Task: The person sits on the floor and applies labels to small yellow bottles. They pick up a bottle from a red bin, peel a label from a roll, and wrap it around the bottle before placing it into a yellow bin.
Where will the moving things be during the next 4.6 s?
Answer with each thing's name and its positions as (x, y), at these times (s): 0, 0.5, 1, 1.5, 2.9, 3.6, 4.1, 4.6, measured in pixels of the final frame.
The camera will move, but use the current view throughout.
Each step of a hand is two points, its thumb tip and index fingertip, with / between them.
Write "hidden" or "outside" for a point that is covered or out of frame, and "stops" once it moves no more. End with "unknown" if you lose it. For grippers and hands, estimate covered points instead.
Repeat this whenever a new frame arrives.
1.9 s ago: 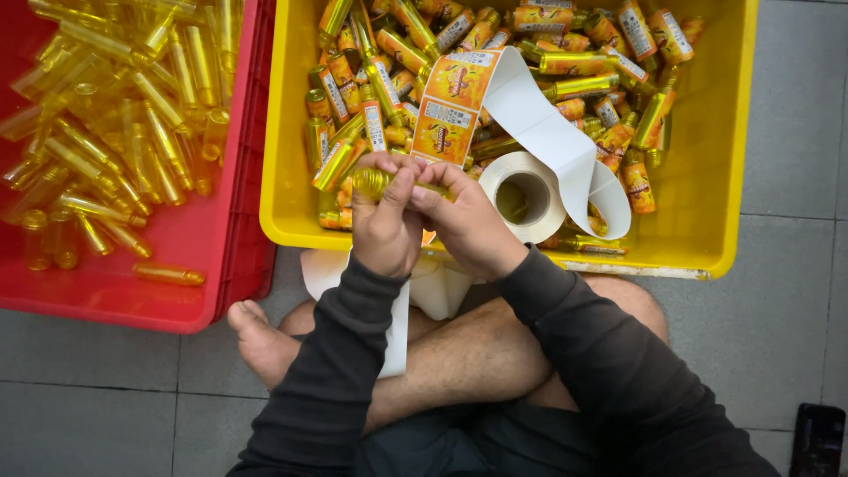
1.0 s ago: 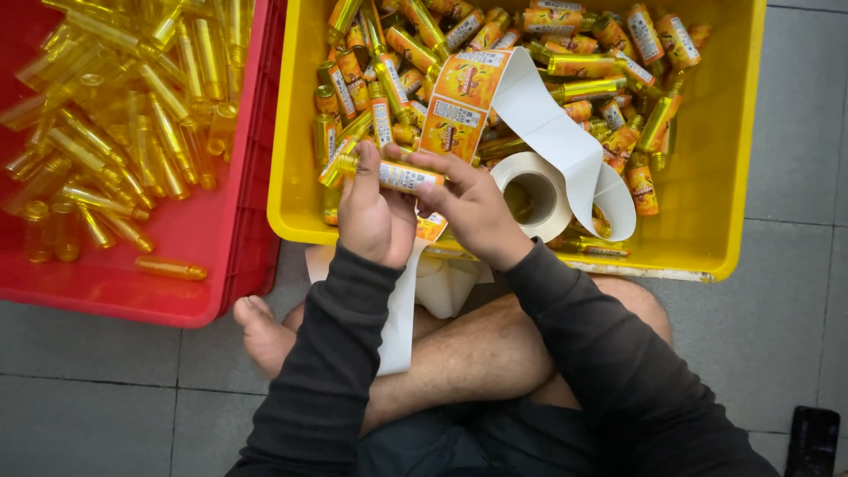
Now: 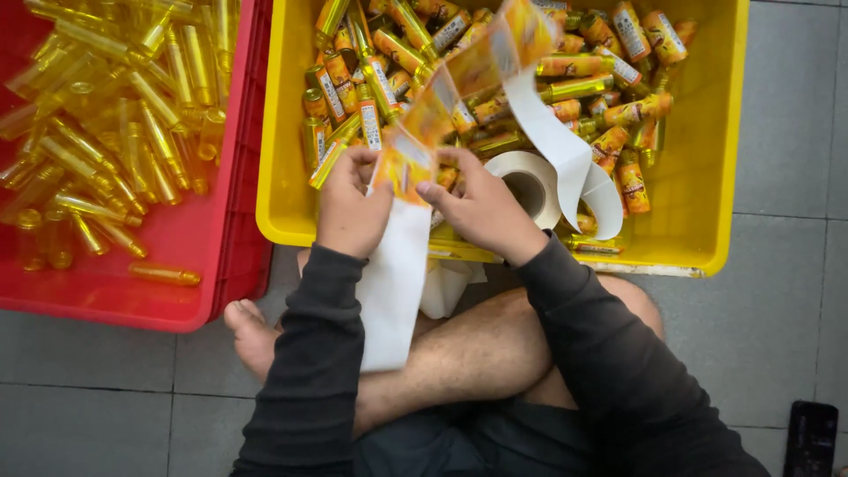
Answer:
roll of orange labels with unwound backing strip: (490, 60) (458, 76) (458, 82) (476, 92) (467, 69) (495, 95) stops
orange Passion label: (404, 168) (422, 153) (413, 177) (438, 174) (553, 96) (213, 244) (88, 204) (103, 217)
orange Passion label: (432, 109) (421, 86) (407, 132) (413, 129) (444, 94) (429, 159) stops
left hand: (388, 182)/(380, 156) (408, 182)/(382, 146) (419, 210)/(411, 150) (412, 211)/(412, 155) (389, 199)/(387, 144) (237, 239)/(172, 206) (162, 244)/(159, 231) (174, 221)/(172, 218)
right hand: (422, 188)/(440, 158) (417, 194)/(417, 168) (439, 194)/(427, 189) (439, 192)/(432, 196) (597, 89)/(590, 95) (260, 248)/(257, 180) (124, 185)/(139, 196) (148, 203)/(174, 216)

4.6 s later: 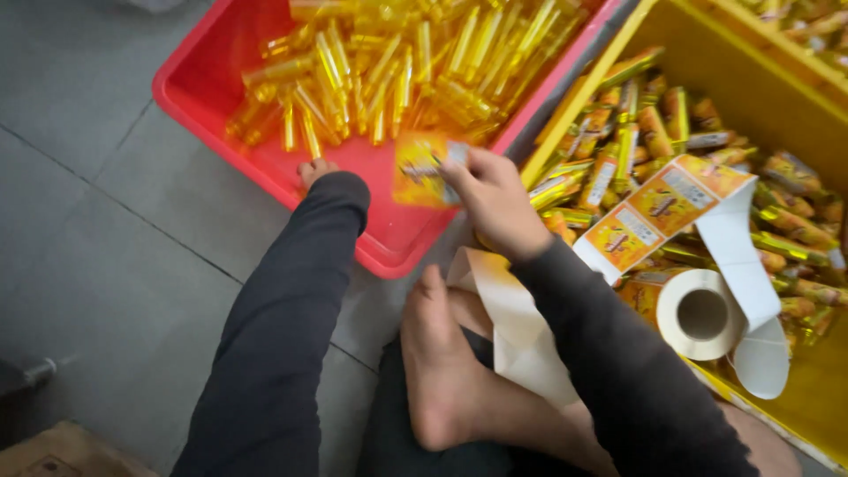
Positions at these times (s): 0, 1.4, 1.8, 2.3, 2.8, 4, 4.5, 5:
small yellow bottle: hidden (648, 245) (638, 257) (638, 248) (646, 252) (648, 260) (660, 270) (655, 275)
orange Passion label: (429, 170) (718, 296) (709, 305) (699, 298) (698, 299) (687, 296) stops
left hand: (348, 167)/(342, 163) (661, 282)/(660, 239) (645, 260)/(640, 225) (641, 270)/(644, 227) (650, 269)/(658, 237) (650, 277)/(658, 244) (670, 281)/(682, 249) (678, 290)/(682, 252)
right hand: (437, 169)/(444, 189) (728, 299)/(722, 297) (723, 303)/(713, 301) (715, 298)/(699, 290) (714, 296)/(700, 289) (712, 297)/(698, 291) (719, 295)/(699, 297) (720, 291)/(701, 305)

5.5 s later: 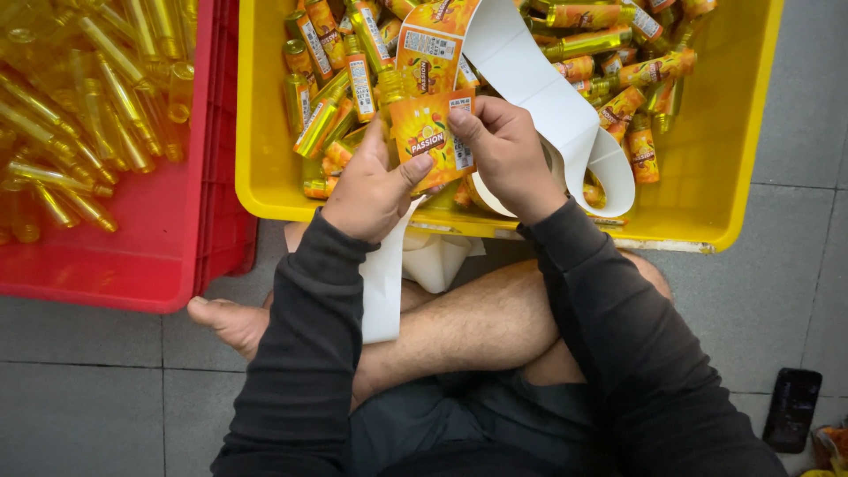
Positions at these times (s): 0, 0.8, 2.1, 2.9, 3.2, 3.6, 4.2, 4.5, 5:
small yellow bottle: (403, 126) (395, 130) (405, 127) (396, 130) (401, 130) (398, 127) (389, 138) stops
orange Passion label: (432, 139) (426, 145) (430, 140) (417, 145) (420, 145) (419, 140) (409, 152) stops
left hand: (432, 159)/(418, 103) (399, 128)/(412, 99) (432, 169)/(412, 102) (417, 156)/(413, 124) (420, 172)/(414, 132) (408, 155)/(407, 112) (388, 128)/(393, 107) (396, 146)/(400, 119) (387, 137)/(400, 128)
right hand: (453, 110)/(452, 135) (446, 116)/(444, 137) (446, 114)/(447, 139) (435, 122)/(436, 143) (435, 124)/(439, 146) (439, 120)/(439, 139) (426, 137)/(431, 157) (426, 136)/(430, 155) (425, 144)/(429, 163)

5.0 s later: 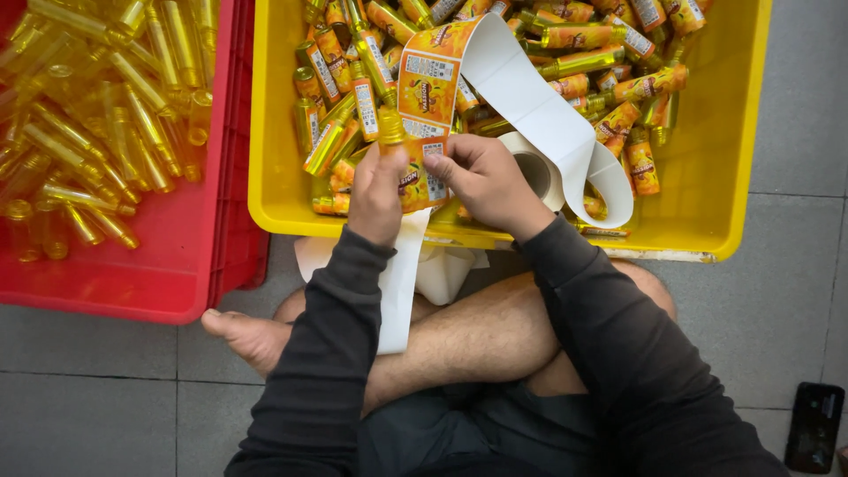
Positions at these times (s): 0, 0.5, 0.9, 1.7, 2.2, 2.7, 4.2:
small yellow bottle: (398, 159) (397, 157) (395, 161) (408, 141) (410, 154) (402, 135) (391, 147)
orange Passion label: (416, 174) (416, 174) (412, 176) (420, 148) (420, 161) (413, 143) (407, 159)
left hand: (394, 157)/(407, 148) (408, 155)/(416, 154) (409, 172)/(413, 159) (424, 177)/(419, 135) (445, 199)/(403, 127) (429, 162)/(404, 116) (399, 140)/(392, 116)
right hand: (429, 162)/(433, 180) (429, 162)/(434, 179) (423, 171)/(426, 184) (434, 159)/(437, 162) (437, 180)/(431, 165) (426, 161)/(422, 142) (418, 171)/(416, 140)

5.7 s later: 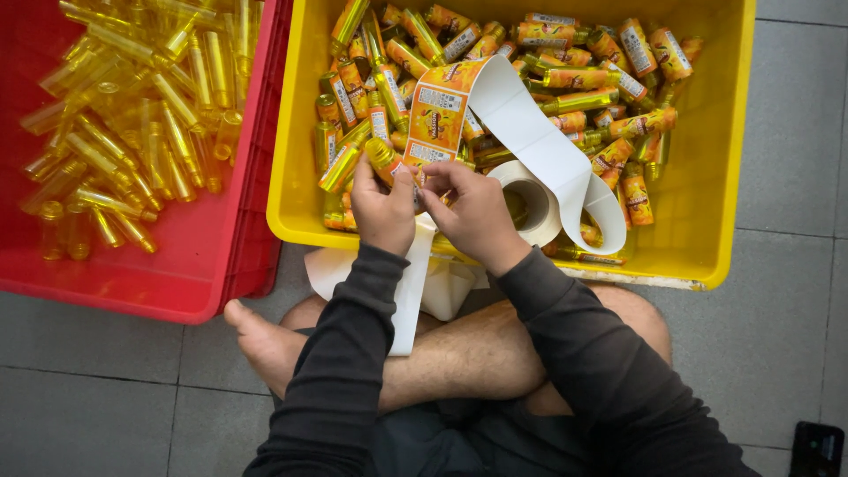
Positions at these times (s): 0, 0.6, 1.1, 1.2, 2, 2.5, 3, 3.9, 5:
small yellow bottle: (396, 174) (397, 181) (402, 180) (403, 181) (415, 176) (413, 174) (345, 133) hidden hidden
roll of orange labels with unwound backing strip: (485, 93) (485, 93) (485, 93) (485, 93) (485, 93) (485, 93) (485, 93) (490, 111) (411, 178)
orange Passion label: (409, 183) (413, 190) hidden hidden hidden (423, 180) (356, 129) hidden hidden
orange Passion label: hidden hidden hidden hidden hidden hidden (427, 165) (445, 146) hidden
left hand: (406, 172)/(389, 146) (401, 165)/(390, 164) (403, 163)/(393, 163) (405, 163)/(395, 161) (411, 168)/(414, 161) (385, 157)/(394, 149) (340, 136)/(314, 133) (406, 222)/(388, 168) (360, 219)/(314, 169)
right hand: (424, 195)/(423, 171) (409, 198)/(418, 173) (414, 189)/(418, 172) (411, 188)/(417, 173) (421, 179)/(427, 160) (442, 161)/(424, 148) (465, 144)/(443, 140) (470, 157)/(460, 155) (490, 338)/(507, 337)

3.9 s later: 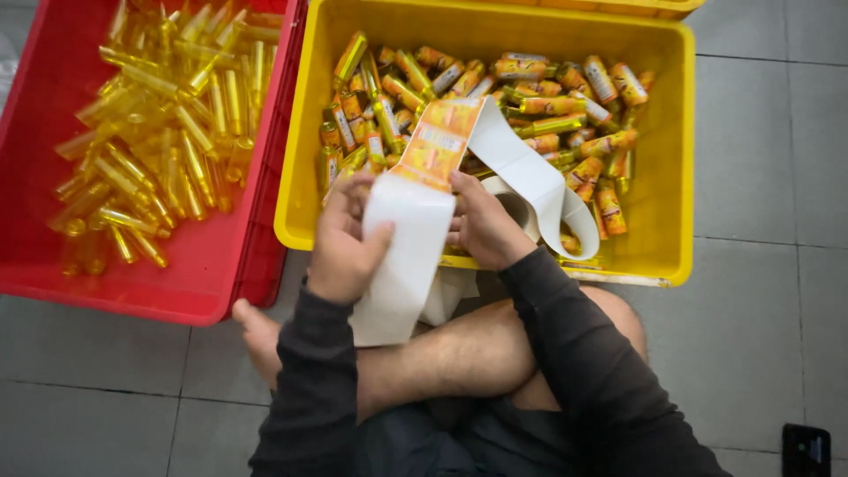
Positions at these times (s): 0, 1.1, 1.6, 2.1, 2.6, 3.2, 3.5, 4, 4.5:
roll of orange labels with unwound backing strip: (466, 133) (401, 203) (431, 240) (462, 212) (467, 198) (449, 219) (472, 229) (453, 222) (474, 205)
orange Passion label: (427, 162) hidden (421, 248) (479, 301) (481, 290) (459, 285) (480, 310) (484, 331) (566, 245)
left hand: (392, 226)/(375, 178) (351, 223)/(311, 180) (410, 316)/(395, 262) (458, 347)/(463, 333) (455, 330)/(460, 316) (455, 343)/(440, 305) (472, 363)/(474, 354) (470, 357)/(490, 350) (422, 343)/(404, 281)
right hand: (449, 171)/(441, 172) (476, 342)/(493, 344) (455, 399)/(462, 388) (482, 358)/(491, 358) (485, 354)/(492, 348) (501, 347)/(513, 331) (477, 352)/(485, 329) (508, 342)/(502, 337) (596, 268)/(591, 270)

